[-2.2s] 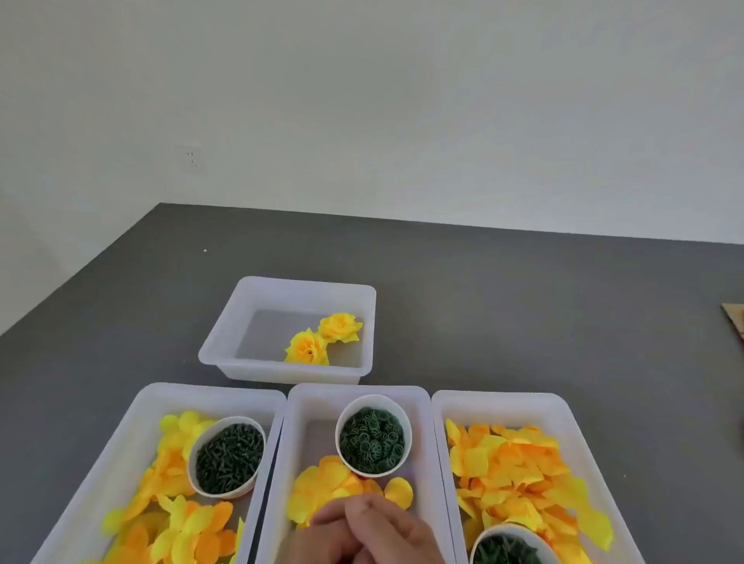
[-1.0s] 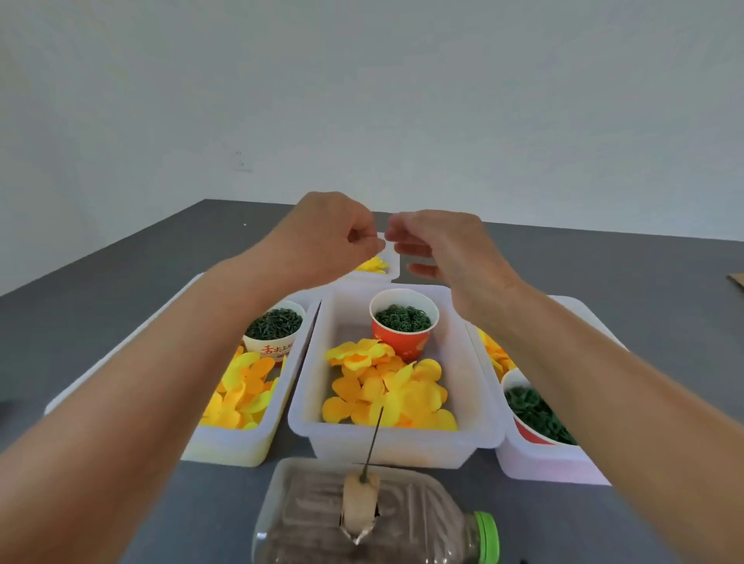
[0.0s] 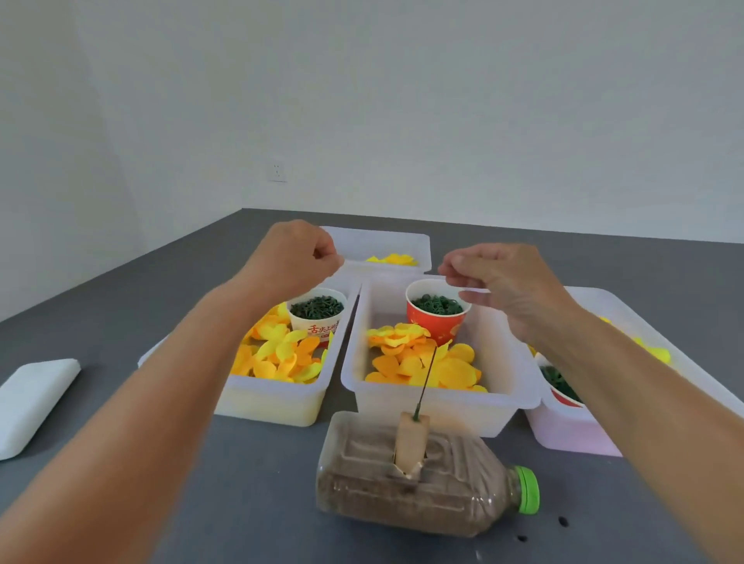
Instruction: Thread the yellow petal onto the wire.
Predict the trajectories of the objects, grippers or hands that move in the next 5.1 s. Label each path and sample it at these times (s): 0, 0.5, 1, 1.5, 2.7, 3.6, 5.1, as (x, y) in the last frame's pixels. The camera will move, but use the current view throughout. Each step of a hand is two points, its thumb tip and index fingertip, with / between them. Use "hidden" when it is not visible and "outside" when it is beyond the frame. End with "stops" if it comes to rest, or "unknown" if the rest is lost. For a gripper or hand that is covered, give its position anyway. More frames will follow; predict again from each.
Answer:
yellow-orange four-lobed fabric petal: hidden hidden (303, 350) (303, 350) (287, 342) (311, 321) (335, 300)
left hand: (334, 250)/(329, 264) (336, 246)/(332, 257) (282, 277)/(283, 286) (286, 340)/(274, 329) (285, 314)/(270, 316) (269, 327)/(273, 321) (328, 282)/(332, 284)
right hand: (450, 258)/(444, 262) (389, 243)/(386, 245) (344, 270)/(336, 270) (306, 309)/(294, 309) (298, 323)/(291, 332) (328, 301)/(316, 287) (334, 278)/(329, 281)

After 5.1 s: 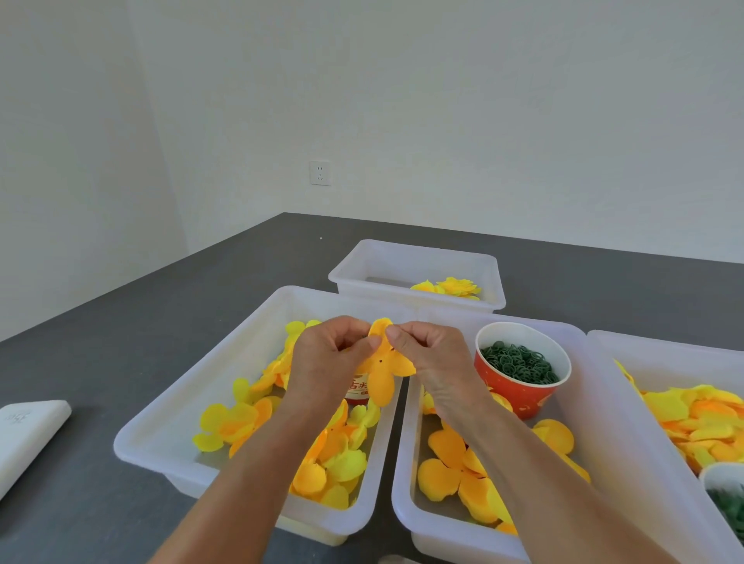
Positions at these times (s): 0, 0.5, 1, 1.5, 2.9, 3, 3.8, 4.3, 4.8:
yellow-orange four-lobed fabric petal: (384, 357) (375, 368) (386, 366) (371, 360) (359, 360) (356, 363) (361, 356) (394, 360) (403, 369)
left hand: (376, 333)/(382, 336) (371, 325)/(368, 350) (381, 330)/(381, 350) (357, 326)/(362, 354) (380, 336)/(378, 340) (381, 341)/(381, 345) (378, 331)/(382, 338) (386, 365)/(378, 356) (372, 345)/(382, 347)
right hand: (385, 328)/(379, 334) (379, 337)/(378, 348) (388, 333)/(384, 344) (375, 330)/(373, 344) (382, 344)/(383, 360) (381, 347)/(384, 364) (386, 339)/(380, 364) (378, 358)/(384, 343) (382, 348)/(388, 351)

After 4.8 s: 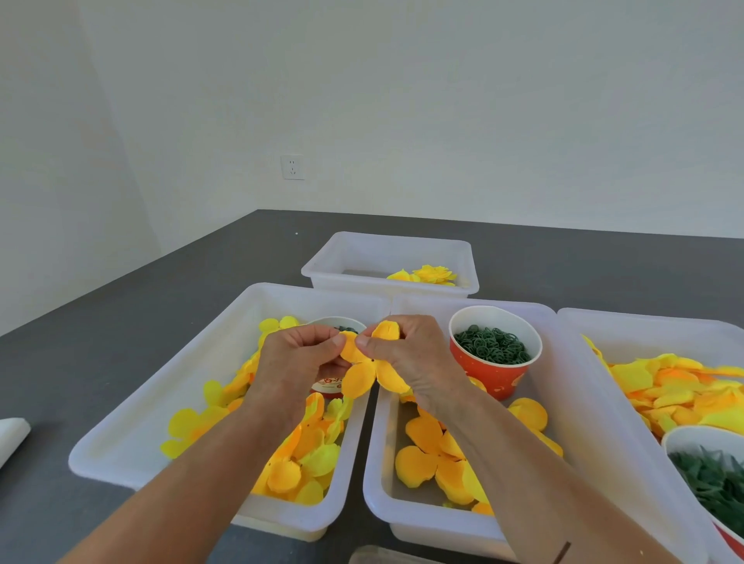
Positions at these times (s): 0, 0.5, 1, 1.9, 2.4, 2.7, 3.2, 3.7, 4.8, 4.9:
yellow-orange four-lobed fabric petal: (374, 359) (371, 365) (367, 361) (373, 350) (371, 357) (366, 336) (357, 369) (348, 362) (345, 333) (350, 339)
left hand: (341, 337)/(352, 339) (344, 332)/(357, 336) (349, 330)/(356, 347) (349, 332)/(359, 342) (341, 325)/(356, 338) (334, 319)/(347, 330) (344, 330)/(357, 344) (329, 322)/(340, 337) (311, 315)/(321, 325) (324, 319)/(327, 315)
right hand: (352, 340)/(356, 342) (356, 331)/(354, 335) (359, 328)/(357, 334) (355, 325)/(354, 327) (356, 335)/(358, 326) (369, 305)/(372, 314) (356, 330)/(354, 338) (348, 333)/(349, 345) (362, 317)/(361, 323) (367, 320)/(365, 329)

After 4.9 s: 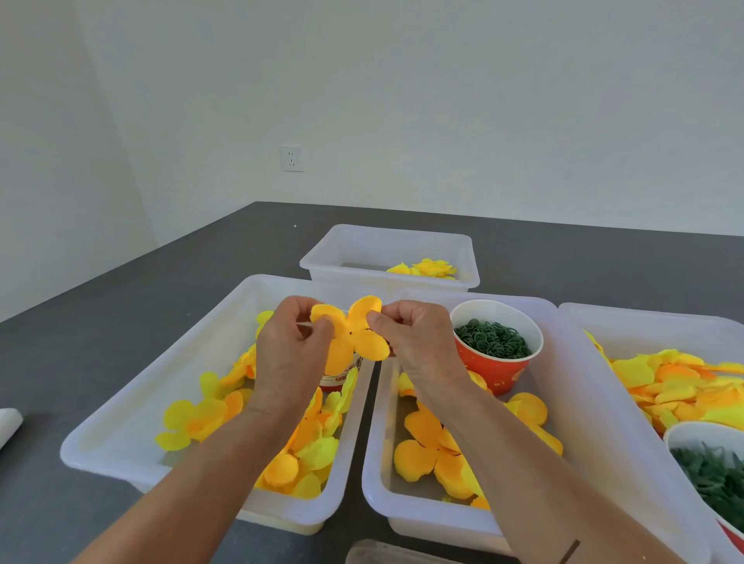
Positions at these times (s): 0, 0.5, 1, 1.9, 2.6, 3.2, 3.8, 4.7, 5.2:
yellow-orange four-lobed fabric petal: (349, 331) (351, 360) (351, 355) (364, 355) (358, 332) (354, 356) (362, 362) (361, 354) (356, 351)
left hand: (323, 310)/(326, 307) (338, 328)/(348, 339) (334, 318)/(348, 331) (351, 333)/(360, 348) (344, 323)/(336, 314) (343, 323)/(345, 321) (347, 324)/(360, 332) (347, 325)/(343, 345) (347, 329)/(355, 333)
right hand: (366, 312)/(364, 322) (358, 333)/(370, 352) (354, 321)/(353, 329) (363, 320)/(358, 326) (374, 310)/(365, 318) (363, 320)/(356, 329) (359, 322)/(356, 328) (347, 325)/(350, 327) (353, 320)/(356, 337)

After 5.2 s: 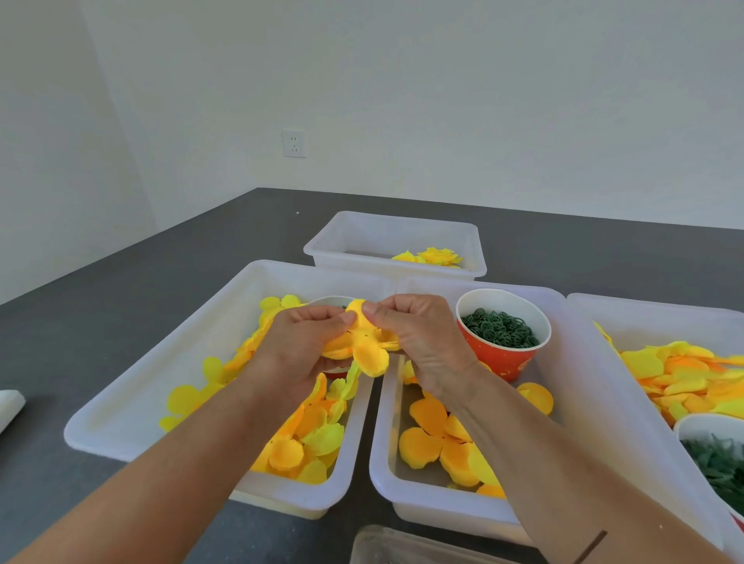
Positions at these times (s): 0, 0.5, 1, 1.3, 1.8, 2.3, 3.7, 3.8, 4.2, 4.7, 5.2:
yellow-orange four-lobed fabric petal: (363, 337) (375, 335) (365, 328) (355, 345) (353, 342) (347, 330) (351, 342) (345, 342) (355, 347) (355, 339) (360, 326)
left hand: (353, 315)/(362, 319) (365, 317)/(365, 339) (357, 310)/(362, 325) (350, 323)/(354, 324) (347, 318)/(354, 327) (323, 300)/(332, 308) (344, 309)/(352, 310) (344, 317)/(350, 317) (350, 315)/(363, 325) (352, 311)/(353, 328) (350, 309)/(363, 316)
right hand: (361, 306)/(363, 323) (365, 295)/(367, 309) (364, 301)/(365, 311) (353, 320)/(355, 322) (357, 314)/(363, 334) (352, 300)/(353, 318) (364, 305)/(369, 319) (360, 309)/(362, 324) (357, 307)/(361, 320) (362, 309)/(369, 329) (362, 303)/(362, 312)

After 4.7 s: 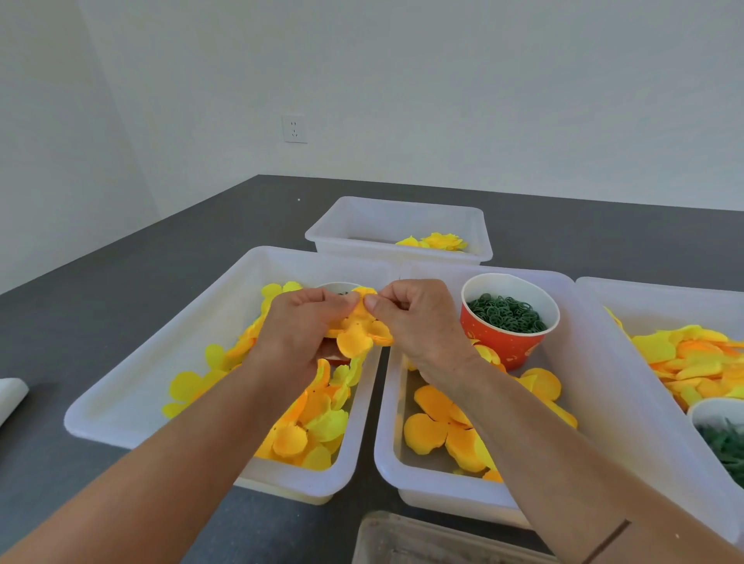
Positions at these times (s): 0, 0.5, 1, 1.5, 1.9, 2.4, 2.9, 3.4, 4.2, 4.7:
yellow-orange four-lobed fabric petal: (358, 324) (363, 311) (367, 320) (350, 307) (361, 311) (365, 324) (361, 319) (356, 335) (360, 324) (364, 325)
left hand: (355, 296)/(356, 314) (352, 294)/(366, 301) (356, 297)/(364, 307) (333, 276)/(335, 284) (360, 287)/(359, 280) (348, 303)/(349, 317) (348, 306)/(359, 312) (339, 305)/(352, 312) (365, 298)/(360, 290) (370, 302)/(363, 292)
right hand: (365, 294)/(372, 314) (365, 287)/(365, 297) (374, 289)/(371, 290) (364, 293)/(375, 293) (375, 292)/(377, 293) (375, 294)/(366, 273) (364, 298)/(367, 301) (362, 309)/(353, 292) (358, 291)/(362, 298) (363, 295)/(358, 304)

